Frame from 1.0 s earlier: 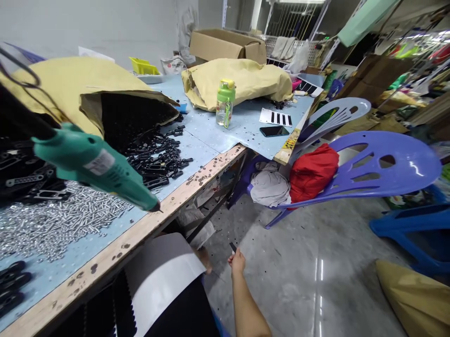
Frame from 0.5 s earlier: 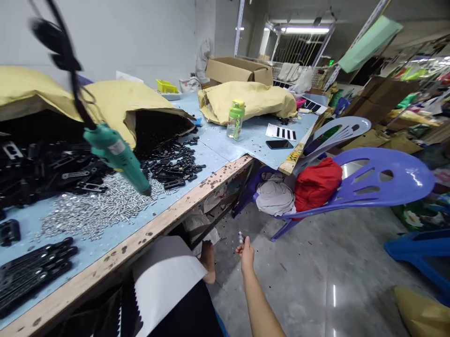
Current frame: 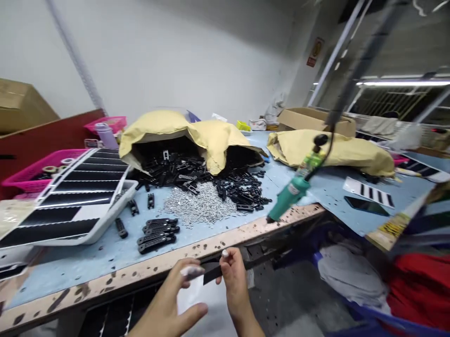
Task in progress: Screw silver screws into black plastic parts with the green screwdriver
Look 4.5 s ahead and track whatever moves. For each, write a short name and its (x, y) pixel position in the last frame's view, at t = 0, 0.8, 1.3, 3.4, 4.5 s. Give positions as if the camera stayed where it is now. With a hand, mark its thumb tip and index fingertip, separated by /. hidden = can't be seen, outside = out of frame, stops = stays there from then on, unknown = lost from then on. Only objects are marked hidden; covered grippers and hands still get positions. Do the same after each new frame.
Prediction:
black adhesive strip: (212, 274) hidden hidden hidden (120, 232)
black adhesive strip: hidden hidden (268, 270) hidden (122, 258)
left hand: (198, 302)/(200, 279) (198, 246)/(202, 226) (199, 248)/(202, 226) (186, 241)/(196, 223) (69, 249)/(111, 225)
right hand: (223, 263)/(221, 258) (255, 263)/(254, 264) (264, 260)/(262, 258) (281, 264)/(265, 263) (123, 266)/(134, 256)

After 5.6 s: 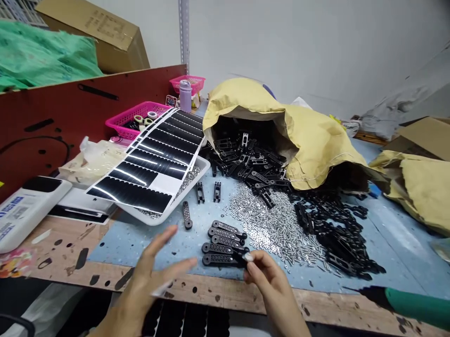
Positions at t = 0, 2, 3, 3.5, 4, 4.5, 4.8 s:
black adhesive strip: (239, 258) (233, 240) (217, 247) hidden hidden hidden hidden
black adhesive strip: hidden hidden (197, 291) (203, 288) (205, 292) (207, 289) (209, 286)
right hand: (246, 262)/(243, 264) (241, 238)/(239, 253) (228, 240)/(235, 252) (227, 244)/(232, 252) (226, 248)/(235, 251) (225, 251)/(216, 251) (244, 231)/(242, 232)

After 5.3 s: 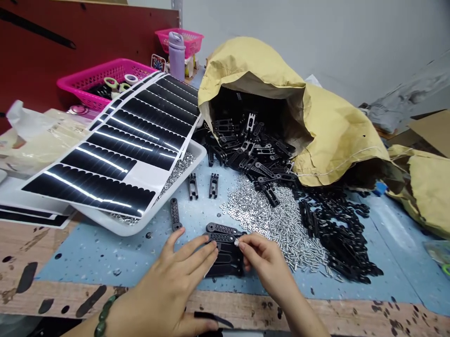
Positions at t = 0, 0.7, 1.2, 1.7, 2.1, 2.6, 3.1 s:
black plastic arm part: (225, 270) (225, 270) (225, 270) (225, 270) (225, 270) (225, 270) (217, 287)
black adhesive strip: (214, 318) (220, 297) (200, 304) (217, 235) (215, 235) hidden hidden
left hand: (213, 328)/(224, 253) (219, 286)/(220, 233) (192, 267)/(213, 237) (200, 268)/(212, 238) (201, 271)/(213, 240) (209, 268)/(217, 238) (195, 287)/(207, 281)
right hand: (240, 242)/(235, 248) (237, 271)/(233, 265) (221, 289)/(220, 292) (226, 231)/(224, 237) (227, 230)/(224, 239) (231, 234)/(240, 227) (232, 290)/(228, 275)

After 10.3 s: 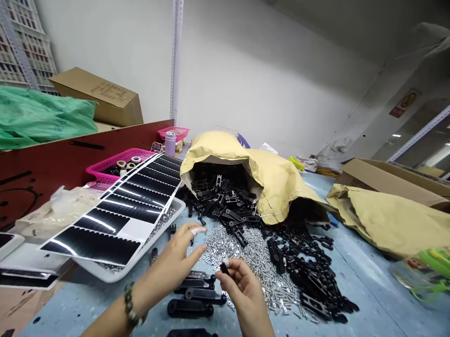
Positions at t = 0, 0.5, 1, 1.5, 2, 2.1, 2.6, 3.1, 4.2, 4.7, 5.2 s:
black plastic arm part: (191, 333) (191, 333) (191, 333) (191, 333) (191, 333) (191, 333) (191, 333) (193, 333) outside outside (195, 319)
black plastic arm part: (190, 309) (190, 309) (190, 309) (190, 309) (190, 309) (190, 309) (190, 309) (193, 317) outside (193, 326) (188, 310)
black plastic arm part: (205, 296) (205, 296) (205, 296) (205, 296) (205, 296) (205, 296) (205, 296) (197, 308) outside (196, 315) (191, 297)
black plastic arm part: (195, 284) (195, 284) (195, 284) (195, 284) (195, 284) (195, 284) (195, 284) (197, 294) (174, 332) (197, 304) (178, 292)
black plastic arm part: (199, 276) (199, 276) (199, 276) (199, 276) (199, 276) (199, 276) (199, 276) (201, 284) (173, 326) (198, 295) (186, 279)
black adhesive strip: (224, 269) (213, 283) (203, 281) (195, 279) (188, 273) (187, 272) (195, 271) hidden hidden hidden hidden
left hand: (206, 240)/(209, 229) (216, 265)/(217, 271) (215, 316)/(223, 309) (177, 301)/(189, 274) (173, 308)/(190, 277) (175, 307)/(191, 275) (181, 294)/(193, 268) (186, 331)/(197, 272) (191, 293)/(202, 328) (193, 335)/(204, 281) outside
right hand: (222, 270)/(222, 264) (219, 286)/(221, 273) (259, 291)/(251, 286) (208, 272)/(213, 262) (196, 267)/(196, 259) (195, 269)/(195, 260) (214, 269)/(218, 260) (208, 299)/(204, 272) (208, 288)/(201, 279) (208, 275)/(205, 274) outside

